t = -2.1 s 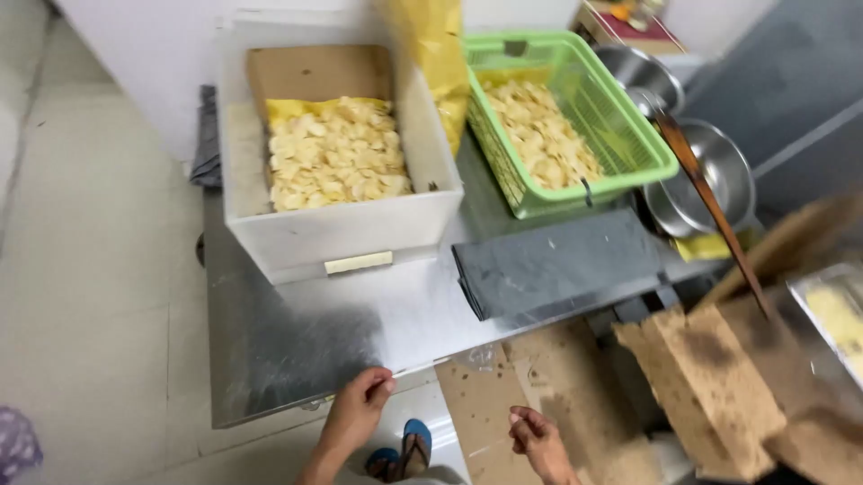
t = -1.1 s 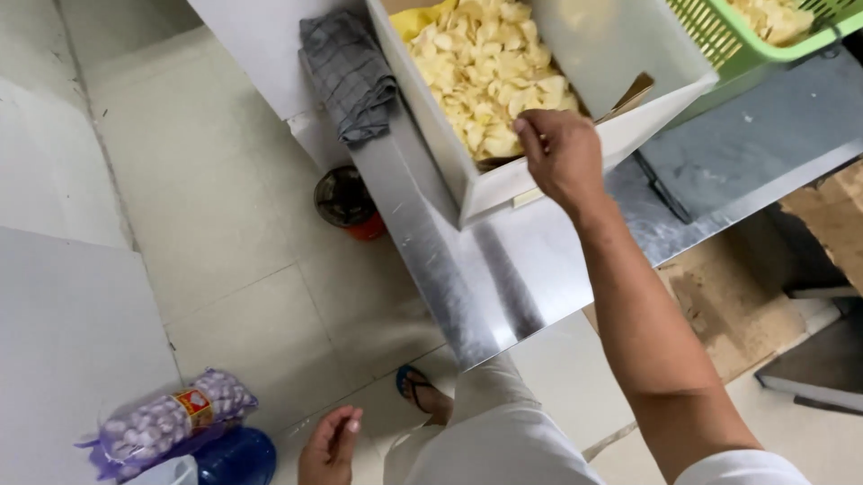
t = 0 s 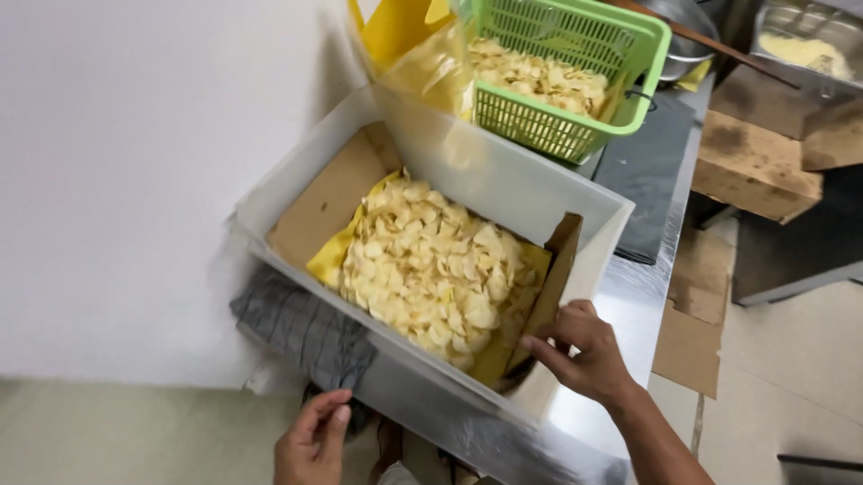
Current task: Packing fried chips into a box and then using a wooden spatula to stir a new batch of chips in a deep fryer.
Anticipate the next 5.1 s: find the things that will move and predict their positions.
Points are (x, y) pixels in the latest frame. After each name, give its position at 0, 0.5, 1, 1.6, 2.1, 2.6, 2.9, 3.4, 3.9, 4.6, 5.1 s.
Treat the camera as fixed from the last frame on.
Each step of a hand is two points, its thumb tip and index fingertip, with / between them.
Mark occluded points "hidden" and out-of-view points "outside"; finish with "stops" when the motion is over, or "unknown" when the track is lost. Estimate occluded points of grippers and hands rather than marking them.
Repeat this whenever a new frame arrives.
clear plastic bag lined with yellow paper: (418, 47) (418, 47) (413, 57) (520, 97) (540, 104) (515, 69) stops
handful of fried chips: hidden hidden hidden hidden hidden hidden hidden (449, 231) (442, 231) (446, 236) (431, 203)
left hand: (342, 406)/(348, 397) (306, 99)/(303, 80) (380, 31)/outside (464, 13)/outside (489, 62)/(501, 72) (504, 78)/(525, 19) (417, 193)/(416, 189) (429, 241)/(427, 216) (431, 239)/(415, 207) (431, 258)/(428, 221) (427, 222)/(440, 180)
right hand: (524, 344)/(538, 349) (521, 238)/(524, 252) (402, 31)/outside (616, 51)/(611, 30) (560, 90)/(535, 88) (555, 63)/(557, 66) (485, 236)/(490, 229) (459, 238)/(492, 240) (459, 228)/(487, 245) (448, 258)/(475, 250) (434, 206)/(460, 189)

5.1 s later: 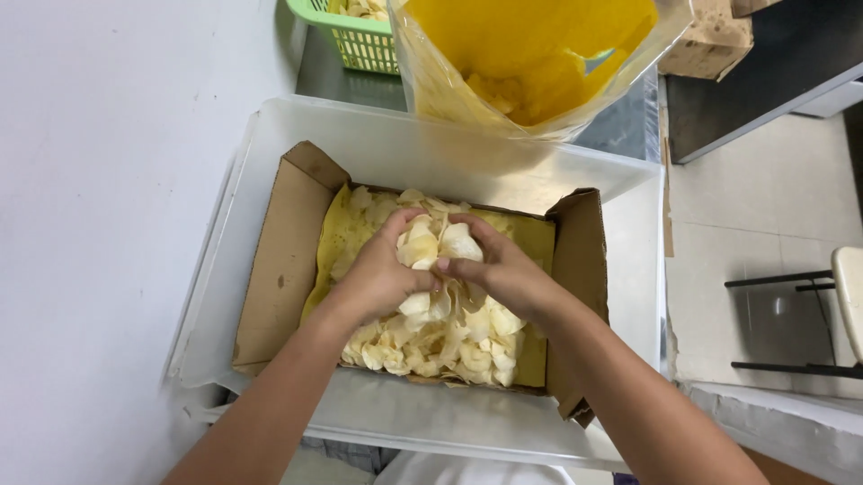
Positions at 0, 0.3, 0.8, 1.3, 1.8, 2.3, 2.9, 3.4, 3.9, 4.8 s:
clear plastic bag lined with yellow paper: (526, 67) (526, 67) (526, 67) (526, 67) (554, 47) (531, 45) (536, 52) (542, 88) stops
handful of fried chips: (434, 256) (496, 185) outside hidden hidden hidden hidden hidden hidden hidden
handful of fried chips: hidden hidden hidden hidden hidden hidden hidden (424, 225) (424, 218) (392, 130)
left hand: (443, 291)/(427, 215) (487, 243)/(475, 108) (577, 60)/outside (515, 49)/(531, 11) (479, 85)/(483, 118) (473, 108)/(483, 129) (471, 112)/(496, 121) (375, 198)/(353, 194) (424, 184)/(396, 193) (392, 121)/(400, 96)
right hand: (446, 270)/(458, 217) (499, 231)/(503, 147) (557, 33)/outside (593, 31)/(580, 6) (604, 135)/(589, 108) outside (600, 53)/(614, 71) (479, 224)/(497, 219) (439, 195)/(451, 207) (406, 154)/(433, 80)

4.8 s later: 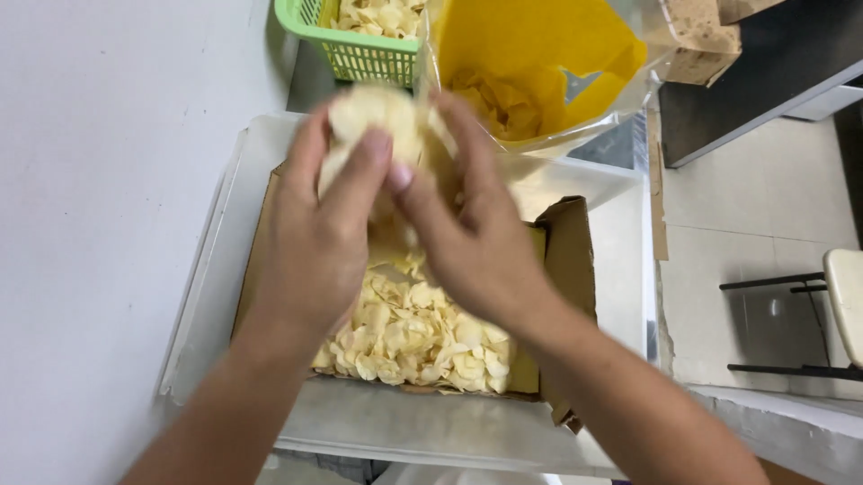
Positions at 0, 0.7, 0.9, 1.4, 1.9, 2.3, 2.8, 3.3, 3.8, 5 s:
handful of fried chips: hidden hidden hidden (421, 324) (428, 317) (437, 307) (450, 253) (574, 78) hidden hidden
left hand: (383, 134)/(392, 109) (441, 116)/(447, 79) (391, 243)/(377, 231) (389, 283)/(355, 297) (400, 280)/(383, 296) (427, 271)/(400, 270) (437, 248)/(421, 210) (512, 36)/(489, 26) (504, 40)/(512, 28) (419, 222)/(414, 216)
right hand: (398, 165)/(423, 92) (563, 130)/(545, 126) (460, 263)/(456, 250) (461, 289)/(479, 305) (454, 269)/(468, 291) (452, 280)/(464, 281) (464, 271)/(475, 219) (596, 36)/(617, 63) (559, 11)/(584, 16) (460, 233)/(468, 242)

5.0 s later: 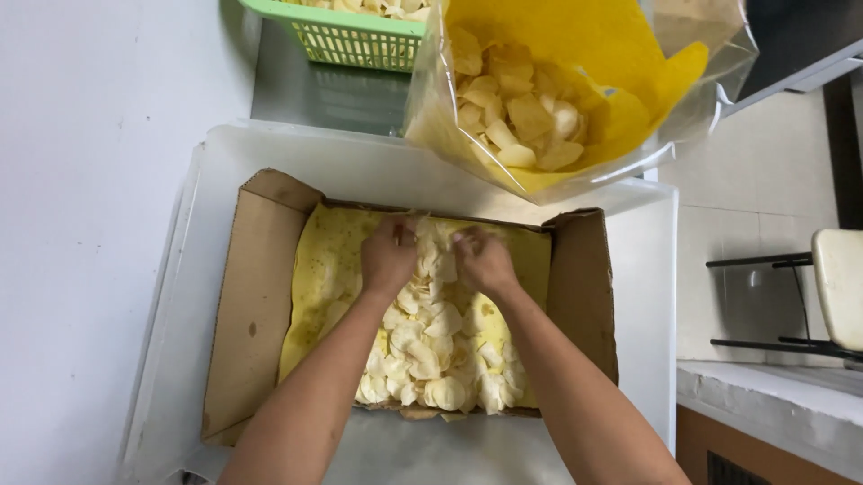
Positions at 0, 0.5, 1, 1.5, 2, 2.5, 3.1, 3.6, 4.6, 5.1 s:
handful of fried chips: (431, 263) (419, 280) (420, 310) (418, 331) (434, 279) (606, 123) hidden hidden hidden hidden
handful of fried chips: hidden hidden hidden hidden hidden hidden hidden (413, 356) (419, 345) (452, 275)
left hand: (407, 229)/(402, 219) (409, 242)/(408, 232) (395, 288)/(377, 281) (415, 303)/(387, 295) (435, 277)/(405, 249) (595, 75)/(573, 97) (391, 144)/(402, 110) (370, 311)/(332, 317) (415, 304)/(392, 303) (438, 270)/(430, 213)
right hand: (453, 237)/(460, 243) (417, 262)/(416, 238) (439, 303)/(449, 281) (425, 316)/(441, 294) (439, 310)/(458, 236) (650, 109)/(640, 5) (696, 41)/(671, 17) (498, 317)/(500, 313) (418, 337)/(430, 308) (460, 332)/(480, 217)

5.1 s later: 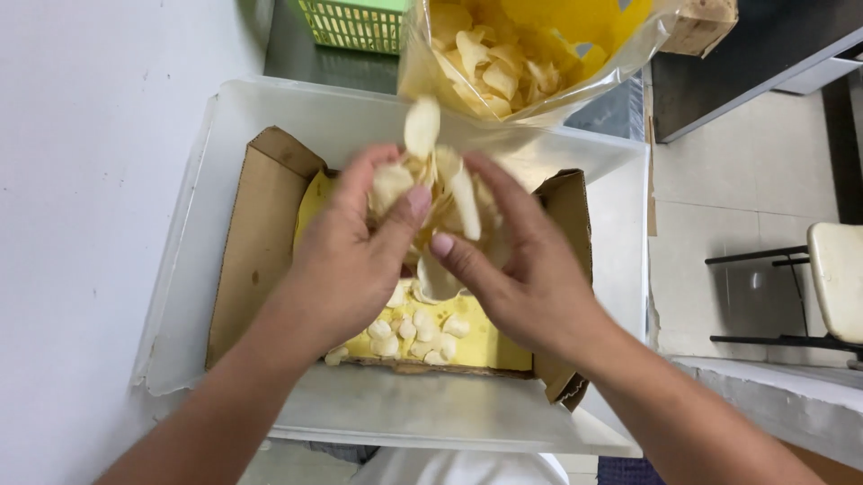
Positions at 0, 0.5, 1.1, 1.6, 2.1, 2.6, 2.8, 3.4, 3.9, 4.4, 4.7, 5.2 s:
handful of fried chips: (434, 199) (529, 16) hidden hidden hidden hidden hidden hidden hidden hidden hidden hidden
handful of fried chips: hidden (410, 267) (410, 267) (412, 286) (414, 322) (407, 324) (412, 314) (412, 282) (416, 269) (410, 273) (409, 257) (407, 241)
left hand: (423, 196)/(419, 156) outside (357, 204)/(347, 192) (403, 257)/(409, 256) (346, 331)/(329, 330) (369, 341)/(346, 331) (396, 313)/(392, 314) (394, 307)/(391, 298) (400, 350)/(379, 265) (386, 319)/(377, 245) (387, 288)/(381, 227) (402, 274)/(394, 217)
right hand: (440, 247)/(461, 151) outside (458, 219)/(466, 198) (408, 248)/(418, 235) (464, 279)/(478, 276) (449, 300)/(455, 318) (430, 277)/(437, 298) (426, 287)/(435, 300) (437, 249)/(452, 205) (436, 328)/(438, 245) (428, 295)/(435, 226) (420, 283)/(420, 221)

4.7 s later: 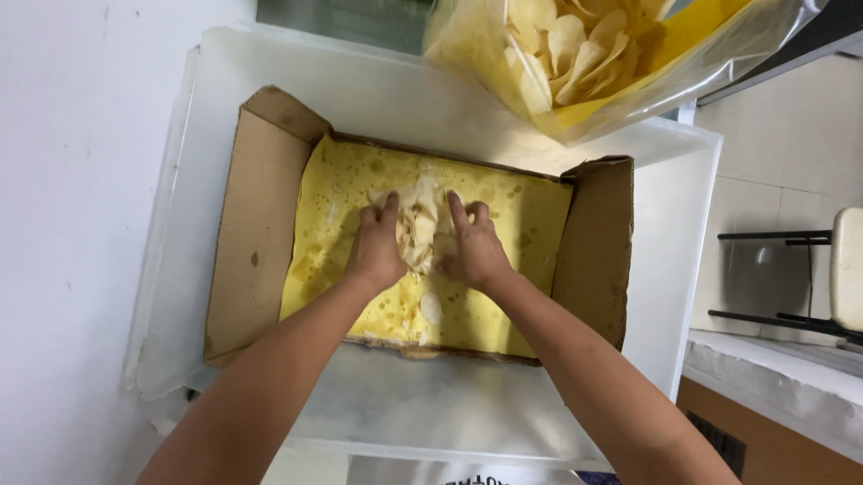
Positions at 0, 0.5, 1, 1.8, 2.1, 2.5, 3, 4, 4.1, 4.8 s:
handful of fried chips: (422, 229) (421, 213) (453, 164) hidden hidden hidden hidden hidden hidden hidden
small handful of chip pieces: hidden hidden hidden (406, 242) (406, 242) (401, 219) (436, 283) (425, 263) (423, 248) hidden
left hand: (397, 261)/(393, 195) (415, 250)/(407, 185) (418, 272)/(437, 103) (511, 15)/outside (374, 168)/(375, 145) (367, 270)/(353, 251) (368, 282)/(359, 276) (434, 267)/(419, 250) (437, 252)/(415, 228) outside
right hand: (441, 271)/(452, 196) (433, 260)/(436, 189) (457, 275)/(459, 135) outside (433, 234)/(420, 202) (391, 203)/(396, 158) (457, 287)/(439, 238) (411, 291)/(414, 244) (410, 272)/(410, 219) outside

